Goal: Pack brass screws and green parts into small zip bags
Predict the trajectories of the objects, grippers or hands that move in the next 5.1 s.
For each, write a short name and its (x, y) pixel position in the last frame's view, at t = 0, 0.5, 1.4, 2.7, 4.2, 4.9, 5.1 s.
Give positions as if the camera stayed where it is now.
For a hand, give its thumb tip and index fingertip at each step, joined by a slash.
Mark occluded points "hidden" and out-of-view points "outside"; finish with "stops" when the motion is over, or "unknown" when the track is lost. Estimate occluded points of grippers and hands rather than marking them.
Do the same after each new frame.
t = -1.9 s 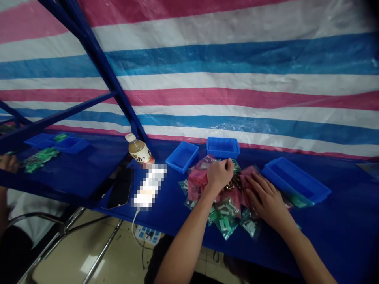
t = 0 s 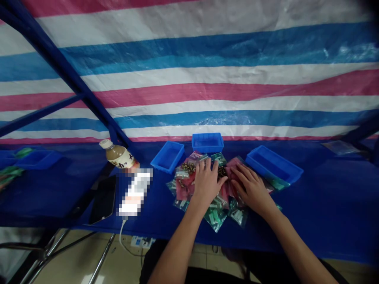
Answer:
handful of brass screws: (221, 171) (217, 168) (210, 162) hidden (228, 167) stops
left hand: (227, 177)/(219, 163) (225, 173)/(223, 169) (212, 155)/(212, 162) (236, 162)/(234, 162) (203, 178)/(203, 179) (216, 195)/(212, 191) (223, 203)/(216, 195)
right hand: (234, 181)/(232, 168) (234, 182)/(232, 169) (234, 182)/(232, 169) (236, 181)/(235, 169) (235, 185)/(231, 183) (240, 183)/(238, 179) (239, 183)/(237, 180)

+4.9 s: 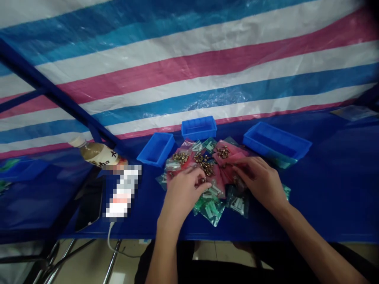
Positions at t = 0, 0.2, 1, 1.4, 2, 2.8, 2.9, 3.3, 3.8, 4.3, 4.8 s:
clear zip bag of small parts: (213, 190) (212, 188) (213, 183) (217, 180) (225, 176) (229, 177) (228, 177) (231, 177) (229, 174) (223, 175) (226, 174)
left hand: (209, 185)/(204, 181) (218, 193)/(210, 184) (217, 179)/(215, 177) (217, 175)/(217, 175) (226, 178)/(227, 171) (227, 180)/(231, 174) (227, 180)/(231, 175) (227, 180)/(233, 175) (229, 179)/(231, 172) (222, 175)/(220, 168) (227, 178)/(227, 172)
right hand: (236, 168)/(233, 164) (235, 168)/(232, 164) (238, 176)/(235, 172) (232, 186)/(228, 181) (234, 183)/(232, 180) (234, 183)/(232, 186) (234, 182)/(234, 186) (237, 184)/(234, 190) (235, 182)/(235, 181) (234, 183)/(232, 181) (233, 184)/(233, 185)

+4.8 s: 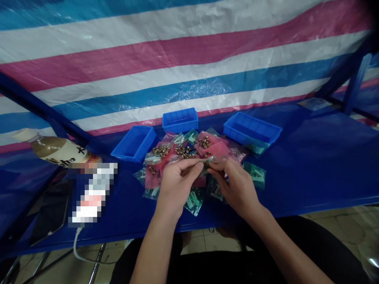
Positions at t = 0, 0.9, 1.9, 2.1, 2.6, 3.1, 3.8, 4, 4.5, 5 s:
clear zip bag of small parts: (205, 163) (208, 164) (196, 160) (168, 152) (195, 168) (205, 169) (206, 171) (209, 170) (204, 167) (201, 166)
left hand: (205, 164)/(205, 159) (206, 166)/(208, 161) (187, 160)/(190, 155) (160, 154)/(159, 149) (188, 160)/(184, 161) (210, 172)/(207, 166) (208, 173)/(209, 171) (207, 172)/(206, 173) (191, 162)/(195, 157) (195, 169)/(196, 165)
right hand: (211, 171)/(211, 171) (213, 169)/(214, 172) (209, 172)/(208, 170) (213, 172)/(207, 170) (203, 180)/(205, 176) (209, 176)/(211, 177) (213, 173)/(216, 179) (214, 173)/(213, 176) (221, 172)/(211, 166) (210, 178)/(199, 170)

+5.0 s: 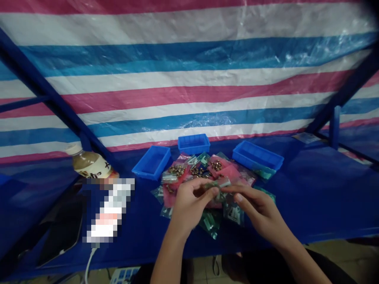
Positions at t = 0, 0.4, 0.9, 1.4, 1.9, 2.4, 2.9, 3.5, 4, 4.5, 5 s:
clear zip bag of small parts: (219, 187) (221, 186) (255, 159) stops
pink zip bag with parts: (244, 178) (244, 178) (244, 178) (236, 192) (238, 183) (243, 164) (197, 171) (203, 189) (227, 201) (187, 173) (143, 154)
left hand: (219, 189)/(217, 185) (203, 186)/(204, 176) (185, 173)/(184, 167) (190, 174)/(191, 174) (196, 174)/(196, 174) (202, 173)/(199, 172) (204, 176)/(202, 179) (196, 179)/(192, 175) (225, 197)/(218, 184) (190, 177)/(187, 180) (143, 155)/(135, 148)
right hand: (233, 197)/(222, 189) (217, 191)/(210, 188) (249, 151)/(247, 147) (234, 182)/(238, 181) (234, 185)/(242, 170) (244, 168)/(259, 149) (213, 174)/(211, 160) (210, 186)/(207, 186) (235, 186)/(232, 189) (244, 176)/(238, 177) (234, 182)/(231, 185)

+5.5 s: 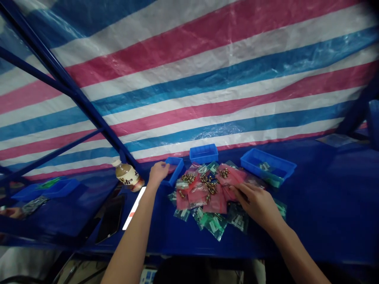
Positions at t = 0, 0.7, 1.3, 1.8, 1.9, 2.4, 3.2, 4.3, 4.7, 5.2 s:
pink zip bag: (197, 192) (197, 192) (198, 192) (192, 179) (191, 177) (211, 187) (223, 193) (153, 173) (169, 163) (167, 168)
left hand: (168, 164)/(167, 164) (167, 170)/(166, 168) (201, 201)/(202, 193) (188, 180)/(190, 179) (186, 179)/(186, 178) (200, 179)/(197, 181) (217, 184)/(211, 191) (154, 176)/(154, 180) (166, 166)/(163, 165) (165, 170)/(165, 169)
right hand: (233, 189)/(233, 191) (234, 188)/(233, 192) (234, 191)/(234, 194) (234, 192)/(233, 192) (233, 192)/(232, 192) (228, 194)/(226, 183) (228, 199)/(235, 205) (237, 185)/(235, 183) (235, 189)/(232, 188) (234, 189)/(232, 191)

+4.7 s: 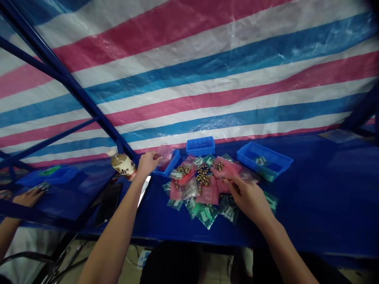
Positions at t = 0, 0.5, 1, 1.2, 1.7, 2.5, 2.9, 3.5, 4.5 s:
pink zip bag with silvery parts: (189, 188) (189, 188) (189, 188) (189, 188) (189, 188) (189, 188) (189, 188) (189, 188) (169, 168)
small green zip bag of parts: (176, 175) (176, 175) (176, 175) (176, 175) (176, 174) (186, 172) (199, 173) stops
left hand: (161, 158)/(159, 157) (160, 162)/(161, 161) (161, 163)/(159, 159) (164, 161)/(169, 158) (170, 174)/(176, 169) (182, 171)/(186, 170) (188, 173)/(194, 169) (187, 192)/(192, 186) (168, 170)/(164, 165)
right hand: (228, 183)/(226, 182) (227, 182)/(225, 184) (224, 184)/(222, 184) (225, 183)/(224, 186) (224, 184)/(225, 188) (222, 186)/(222, 184) (222, 186)/(221, 184) stops

